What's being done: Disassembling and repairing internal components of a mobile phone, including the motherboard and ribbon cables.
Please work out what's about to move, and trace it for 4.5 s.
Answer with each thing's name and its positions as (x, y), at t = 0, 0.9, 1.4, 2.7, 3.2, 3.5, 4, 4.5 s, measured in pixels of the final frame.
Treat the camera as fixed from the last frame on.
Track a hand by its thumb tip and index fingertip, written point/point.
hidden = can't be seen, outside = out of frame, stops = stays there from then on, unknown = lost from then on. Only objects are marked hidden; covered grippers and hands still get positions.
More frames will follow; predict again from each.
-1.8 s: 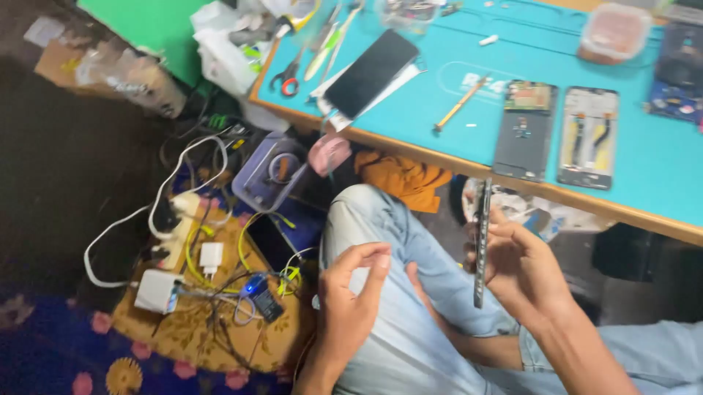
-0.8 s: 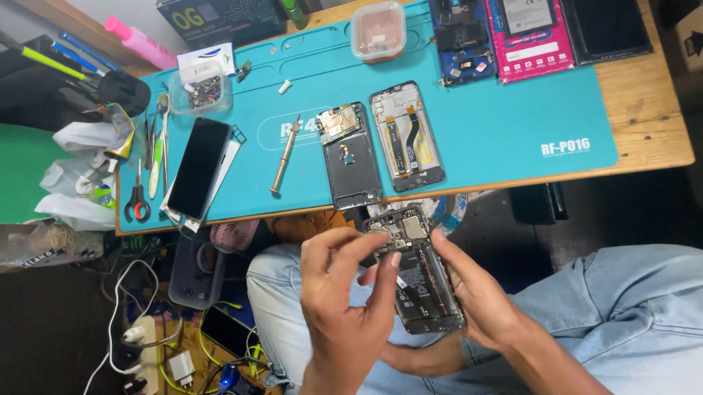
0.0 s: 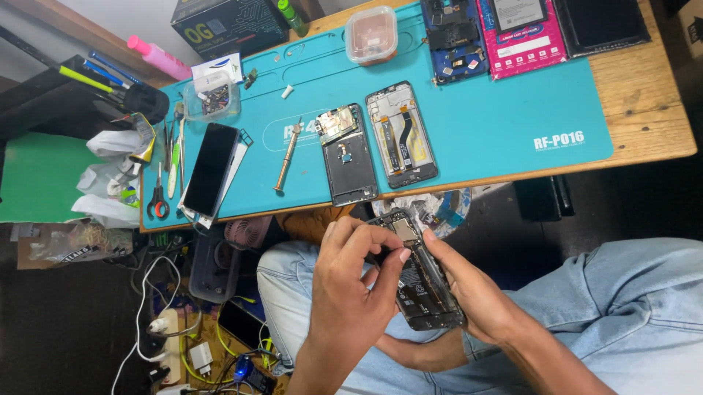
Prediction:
small phone motherboard with silver shields: (398, 229) (388, 236) (380, 240) (379, 236) (385, 235) (385, 242) (384, 230) (386, 229)
left hand: (401, 249)/(397, 251) (368, 244)/(367, 231) (370, 247)/(365, 239) (389, 253)/(388, 246) (397, 250)/(398, 246) (393, 258)/(391, 259) (358, 255)/(361, 252) (371, 257)/(372, 252)
right hand: (424, 233)/(387, 240) (421, 233)/(380, 272) (418, 230)/(377, 267) (421, 233)/(394, 226) (421, 238)/(411, 227) (412, 243)/(393, 233) (425, 229)/(385, 242) (429, 231)/(391, 243)

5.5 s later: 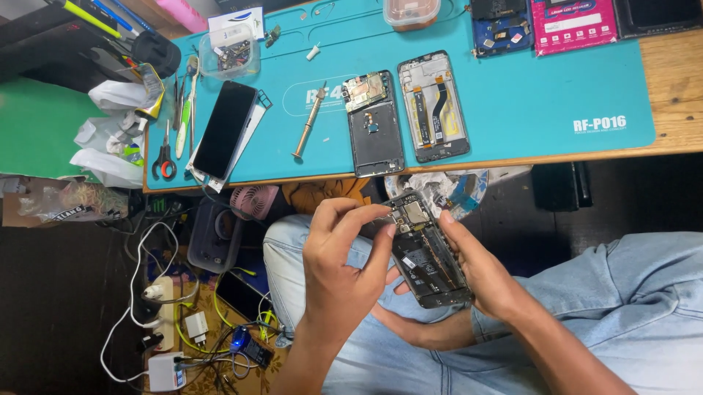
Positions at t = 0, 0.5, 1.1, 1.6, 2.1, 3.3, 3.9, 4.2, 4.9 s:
opened phone chassis with black battery: (426, 250) (427, 249) (425, 248) (433, 245) (463, 226) (545, 193) (473, 246) (448, 259) (409, 242)
small phone motherboard with silver shields: (406, 214) (408, 219) (403, 216) (406, 208) (432, 179) (506, 100) stops
left hand: (386, 223)/(386, 210) (396, 227)/(393, 228) (389, 230)/(376, 228) (401, 226)/(382, 209) (423, 199)/(406, 194) (496, 114)/(506, 117) (451, 231)/(450, 243) (400, 248)/(406, 257) (364, 243)/(370, 246)
right hand: (441, 212)/(391, 238) (438, 211)/(400, 227) (446, 207)/(390, 233) (452, 204)/(399, 228) (498, 183)/(426, 209) (534, 185)/(530, 162) (472, 234)/(456, 225) (440, 246)/(427, 224) (385, 245)/(403, 201)

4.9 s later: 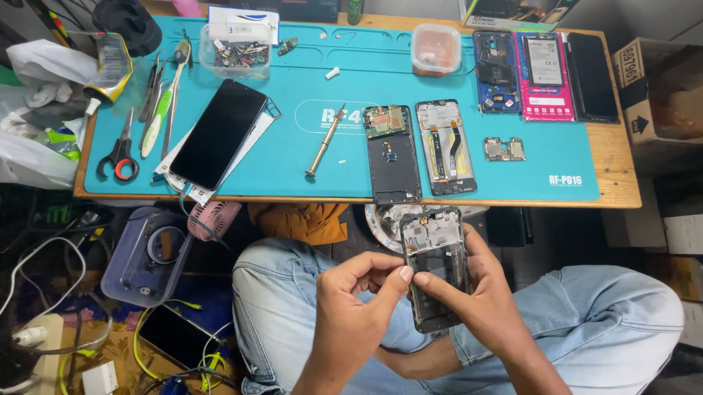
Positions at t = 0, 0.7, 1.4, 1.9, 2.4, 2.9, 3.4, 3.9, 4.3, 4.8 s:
opened phone chassis with black battery: (437, 269) (470, 276) (473, 280) (479, 250) (533, 184) (540, 189) (573, 192) (617, 153) (577, 164) (604, 163)
gold precision screwdriver: (325, 142) (325, 142) (325, 142) (325, 142) (325, 142) (325, 142) (325, 142) (314, 129) (522, 222) (568, 235)
left hand: (407, 269)/(409, 272) (444, 269)/(449, 277) (447, 275)/(447, 279) (430, 258)/(432, 254) (458, 247)/(459, 252) (609, 301)/(635, 284) (412, 182)/(414, 169) (309, 139)/(310, 122) (531, 222)/(534, 212) (573, 239)/(576, 228)
right hand: (416, 272)/(426, 229) (451, 273)/(468, 220) (457, 278)/(467, 218) (474, 243)/(486, 199) (548, 199)/(566, 153) (572, 204)/(567, 165) (628, 187)/(552, 168) (662, 145)/(610, 119) (616, 162)/(561, 138) (640, 166)/(586, 138)

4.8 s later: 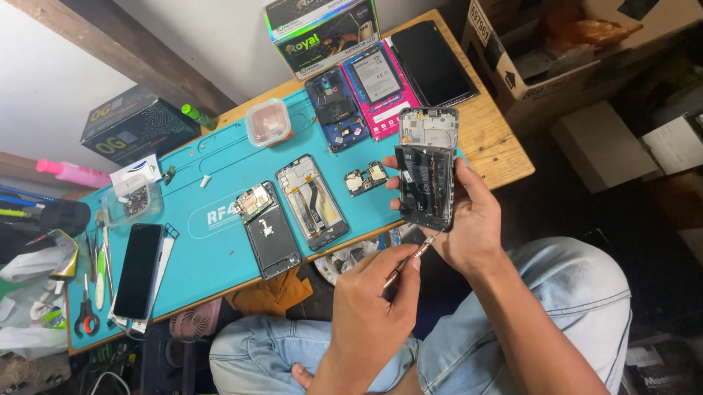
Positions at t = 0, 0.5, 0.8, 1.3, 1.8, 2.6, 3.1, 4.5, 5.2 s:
opened phone chassis with black battery: (427, 169) (417, 123) (423, 115) (418, 120) (415, 124) (406, 124) (408, 122) (427, 107) (426, 107)
gold precision screwdriver: (406, 261) (429, 209) (428, 190) (419, 193) (411, 196) (402, 199) (413, 189) (399, 184) (409, 186)
left hand: (413, 263)/(416, 249) (428, 222)/(423, 208) (427, 202)/(424, 192) (439, 201)/(421, 179) (420, 196)/(415, 202) (408, 202)/(406, 194) (409, 195)/(399, 213) (405, 182)/(409, 178) (417, 181)/(421, 179)
right hand: (457, 160)/(404, 151) (444, 115)/(398, 116) (448, 107)/(404, 111) (445, 109)/(398, 119) (447, 109)/(395, 120) (439, 112)/(390, 116) (441, 109)/(391, 113) (471, 89)/(401, 92) (472, 88)/(394, 99)

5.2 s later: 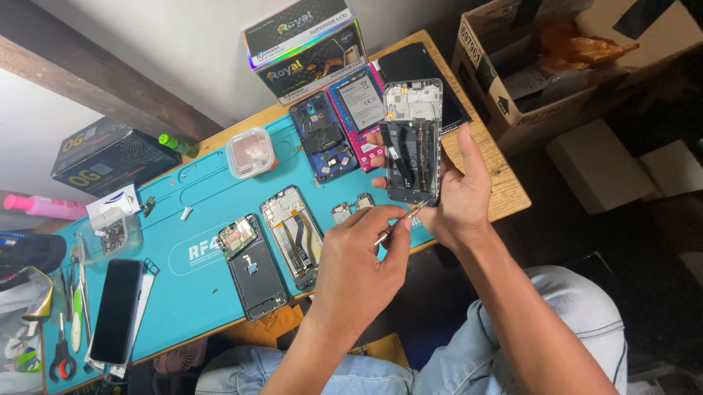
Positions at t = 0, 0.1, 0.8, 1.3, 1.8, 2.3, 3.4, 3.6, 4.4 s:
opened phone chassis with black battery: (413, 143) (411, 143) (404, 154) (403, 153) (403, 154) (400, 156) (394, 158) (396, 159) (406, 151)
gold precision screwdriver: (395, 227) (394, 228) (411, 223) (407, 223) (401, 229) (396, 232) (391, 234) (391, 237) (390, 229)
left hand: (404, 224)/(408, 221) (404, 223)/(406, 221) (405, 227)/(403, 235) (402, 231)/(403, 233) (404, 230)/(404, 231) (401, 233)/(403, 221) (403, 234)/(399, 233) (400, 233)/(398, 222) (398, 230)/(393, 233)
right hand: (461, 126)/(380, 133) (459, 129)/(379, 134) (467, 144)/(393, 143) (469, 139)/(391, 137) (468, 142)/(388, 140) (463, 141)/(385, 139) (454, 151)/(382, 147) (455, 146)/(384, 143) (460, 134)/(383, 136)

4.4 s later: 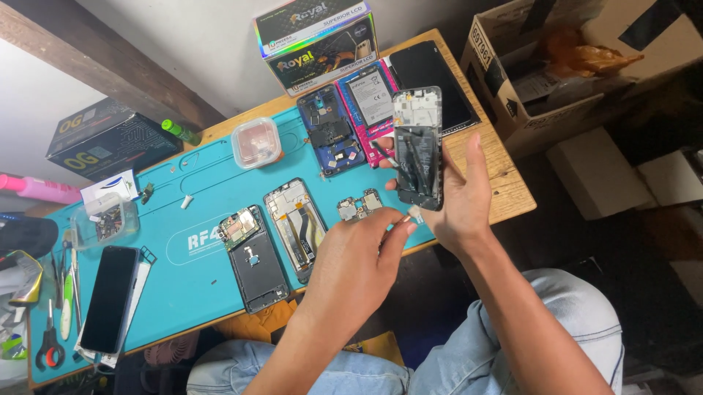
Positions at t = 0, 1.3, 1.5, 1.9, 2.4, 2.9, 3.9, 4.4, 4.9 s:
opened phone chassis with black battery: (418, 148) (426, 144) (426, 145) (415, 151) (411, 155) (414, 154) (406, 158) (411, 155) (434, 139)
gold precision screwdriver: (400, 225) (390, 219) (390, 221) (403, 213) (396, 221) (397, 222) (389, 225) (397, 217) (351, 188)
left hand: (409, 227)/(403, 229) (397, 218)/(401, 214) (397, 219)/(401, 217) (406, 224)/(389, 236) (399, 226)/(392, 217) (402, 234)/(396, 208) (391, 228)/(391, 215) (397, 225)/(391, 221) (351, 202)/(351, 162)
right hand: (475, 133)/(395, 132) (493, 127)/(398, 126) (492, 127)/(398, 125) (475, 143)/(398, 137) (472, 150)/(397, 137) (475, 150)/(401, 133) (465, 149)/(392, 135) (470, 146)/(395, 133) (503, 132)/(421, 119)

